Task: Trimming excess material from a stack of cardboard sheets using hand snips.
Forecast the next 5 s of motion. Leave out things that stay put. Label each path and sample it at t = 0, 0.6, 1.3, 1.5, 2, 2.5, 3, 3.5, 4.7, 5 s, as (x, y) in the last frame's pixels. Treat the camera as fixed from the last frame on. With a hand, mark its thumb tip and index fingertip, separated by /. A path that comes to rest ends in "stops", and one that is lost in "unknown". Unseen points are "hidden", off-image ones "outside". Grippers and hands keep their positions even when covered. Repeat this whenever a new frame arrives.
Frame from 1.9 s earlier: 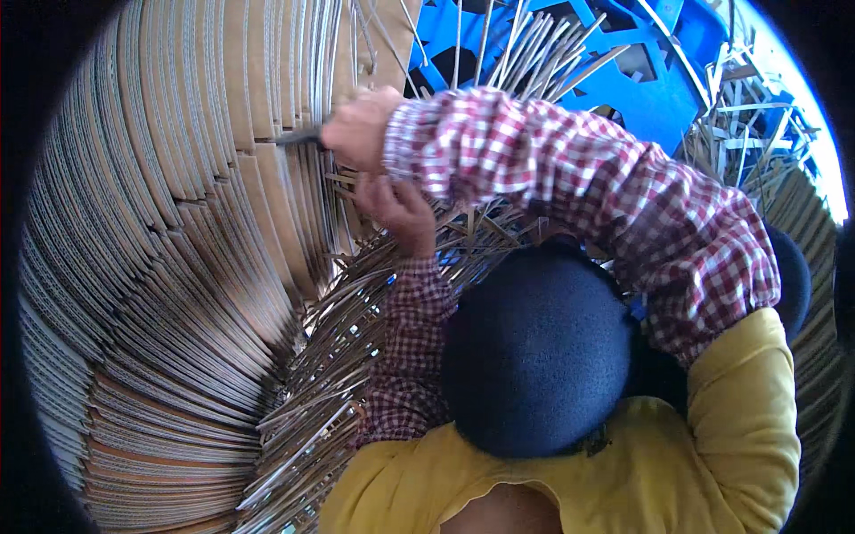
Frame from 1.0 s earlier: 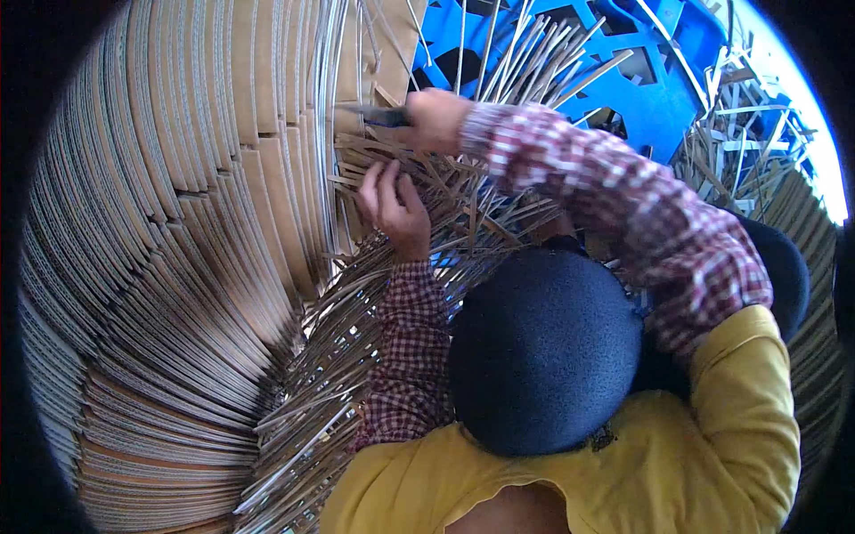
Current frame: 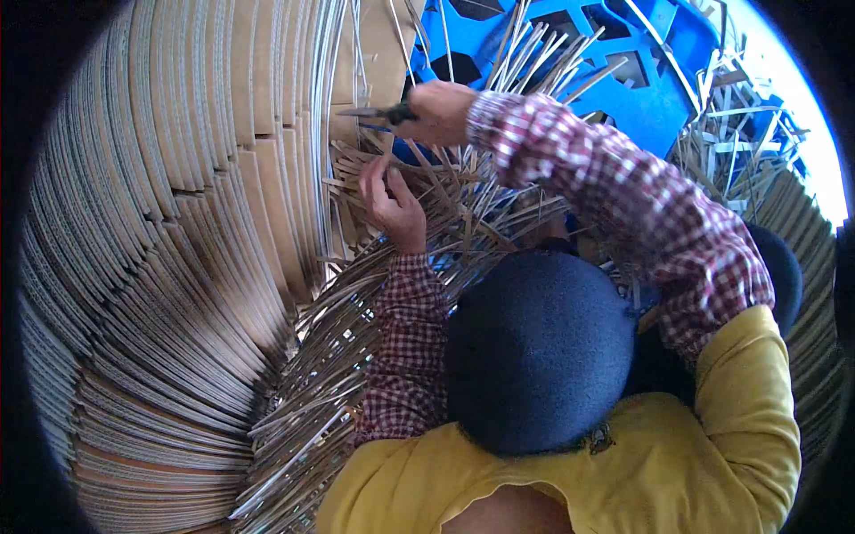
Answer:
long-nose snips with dark handles: (390, 115) (383, 115) (460, 151) (410, 137) (351, 134) (513, 200) (353, 130) (439, 155) (397, 166) (396, 137)
left hand: (392, 171)/(383, 162) (378, 172)/(360, 158) (422, 165)/(413, 154) (422, 166)/(413, 157) (409, 167)/(398, 157) (445, 187)/(445, 167) (434, 179)/(427, 175) (397, 191)/(382, 168) (408, 181)/(398, 171) (392, 176)/(386, 169)
right hand: (393, 137)/(417, 130) (387, 143)/(414, 134) (475, 176)/(489, 159) (421, 150)/(443, 135) (364, 152)/(383, 142) (516, 209)/(518, 201) (360, 153)/(377, 139) (447, 173)/(459, 165) (403, 182)/(416, 171) (390, 162)/(411, 152)

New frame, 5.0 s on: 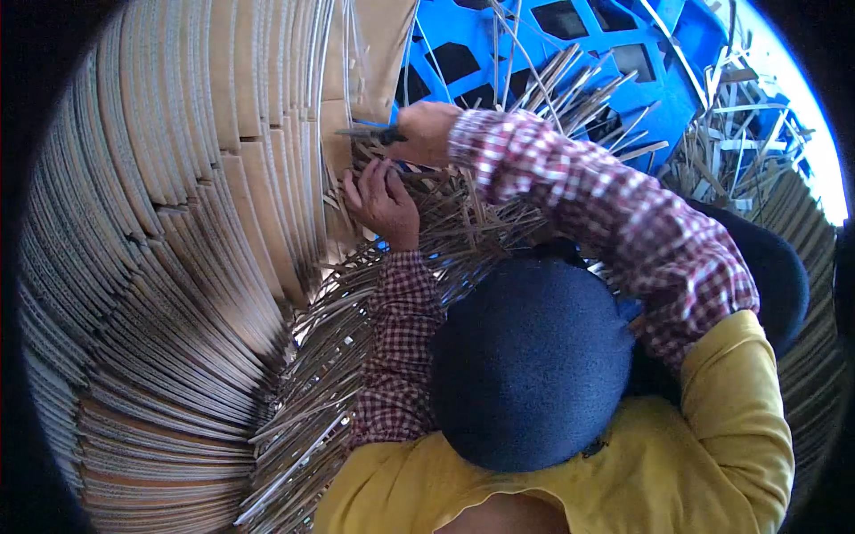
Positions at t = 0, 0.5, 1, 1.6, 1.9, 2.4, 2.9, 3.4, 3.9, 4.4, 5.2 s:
long-nose snips with dark handles: (385, 135) (486, 188) (351, 111) (400, 112) (375, 110) (454, 141) (410, 125) (378, 118) (485, 145) (387, 105) (367, 106)
left hand: (383, 176)/(376, 168) (409, 169)/(394, 149) (419, 172)/(415, 161) (426, 168)/(412, 154) (401, 166)/(384, 154) (366, 146)/(334, 133) (391, 162)/(367, 148) (386, 165)/(358, 151) (397, 162)/(369, 144) (428, 169)/(411, 149) (443, 181)/(435, 160)
right hand: (380, 162)/(402, 150) (483, 191)/(481, 176) (360, 132)/(375, 118) (418, 133)/(439, 118) (385, 131)/(401, 126) (469, 156)/(483, 145) (411, 146)/(441, 135) (376, 132)/(405, 135) (479, 166)/(494, 148) (385, 124)/(413, 115) (367, 123)/(391, 109)

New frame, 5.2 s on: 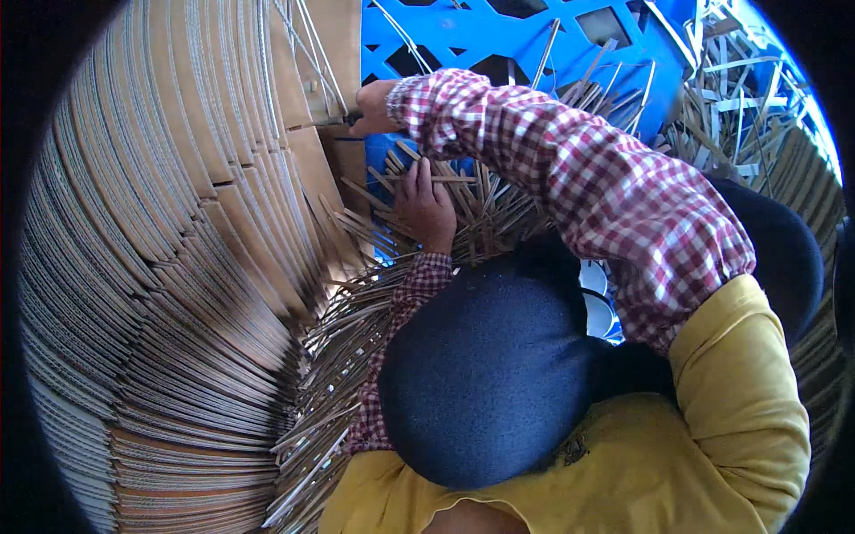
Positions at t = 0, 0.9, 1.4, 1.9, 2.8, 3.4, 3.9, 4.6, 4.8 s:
long-nose snips with dark handles: (347, 119) (347, 129) (369, 140) (330, 129) (341, 144) (369, 136) (325, 134) (426, 113) (359, 151)
left hand: (437, 181)/(426, 161) (417, 172)/(407, 164) (418, 173)/(403, 162) (426, 173)/(407, 159) (419, 187)/(380, 177) (400, 183)/(394, 179) (401, 179)/(396, 175) stops
right hand: (349, 136)/(373, 118) (358, 140)/(376, 121) (371, 156)/(375, 140) (348, 143)/(349, 126) (337, 168)/(356, 154) (386, 158)/(406, 143) (327, 154)/(349, 136) (443, 135)/(462, 127) (373, 169)/(388, 151)

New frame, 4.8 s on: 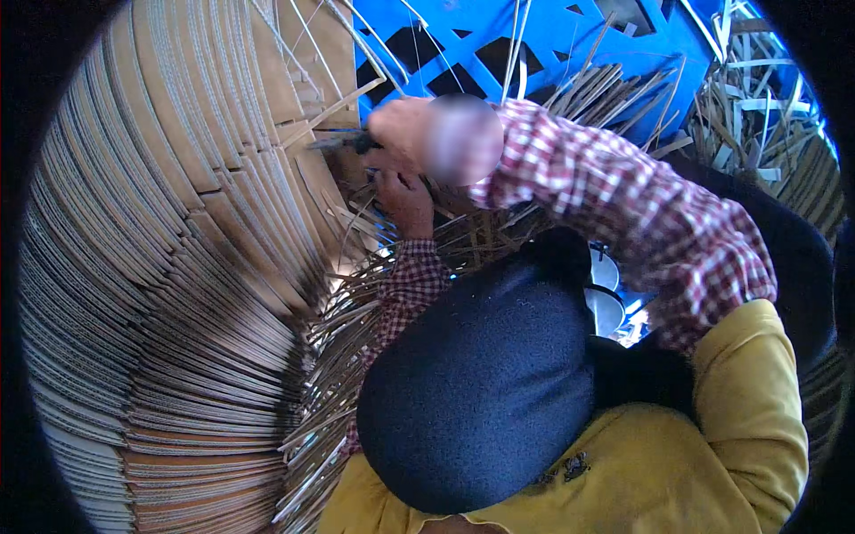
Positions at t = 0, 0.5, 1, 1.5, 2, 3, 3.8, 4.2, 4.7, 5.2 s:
long-nose snips with dark handles: (358, 142) (314, 149) (412, 153) (348, 120) (326, 138) (477, 133) (317, 146) (479, 35) (660, 7) outside
left hand: (409, 163)/(400, 158) (413, 170)/(389, 161) (388, 193)/(365, 182) (369, 142)/(321, 142) (440, 152)/(404, 131) (416, 167)/(405, 147) (433, 175)/(410, 158) (423, 165)/(399, 145) outside/(308, 1) unknown
right hand: (373, 161)/(390, 140) (329, 165)/(340, 147) (425, 164)/(437, 149) (358, 138)/(357, 118) (338, 153)/(357, 131) (478, 158)/(477, 141) (338, 161)/(355, 143) (516, 58)/(518, 46) (666, 25)/(690, 27) outside

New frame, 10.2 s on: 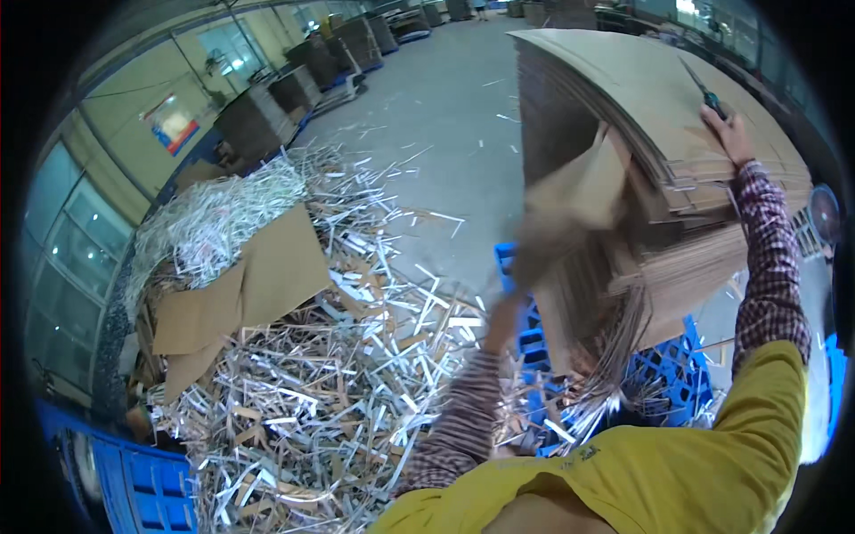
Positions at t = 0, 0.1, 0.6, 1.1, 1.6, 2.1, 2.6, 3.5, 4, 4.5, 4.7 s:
long-nose snips with dark handles: (709, 97) (702, 100) (721, 109) (724, 115) (726, 121) (751, 303) (612, 457) (523, 484) (535, 463) (491, 446) (492, 445)
bunch of cardboard strips and flat offcuts: (568, 214) (431, 285) hidden hidden hidden hidden hidden hidden hidden hidden hidden
long cardboard offcut: hidden hidden hidden (703, 196) (618, 258) hidden hidden hidden hidden hidden hidden
bundle of thin cardboard strips: (617, 340) (617, 340) (617, 340) (617, 340) (617, 340) (617, 340) (622, 340) (573, 368) hidden hidden hidden
bundle of thin cardboard strips: hidden hidden hidden hidden hidden hidden hidden (622, 377) (622, 377) (602, 366) (537, 376)
left hand: (529, 301)/(531, 302) (435, 278)/(435, 278) (336, 282)/(299, 262) (666, 205)/(710, 183) (576, 266)/(608, 263) (627, 326)/(660, 316) (616, 324)/(617, 323) (572, 356)/(569, 354) (421, 323)/(429, 319) (581, 360)/(593, 357) (518, 371)/(519, 368)
right hand: (703, 104)/(708, 110) (694, 108)/(699, 112) (713, 117)/(719, 121) (715, 106)/(727, 120) (718, 132)/(731, 148) (759, 283)/(755, 294) (608, 452)/(598, 446) (524, 483)/(512, 477) (535, 457)/(524, 455) (494, 442)/(481, 438) (489, 452)/(475, 448)

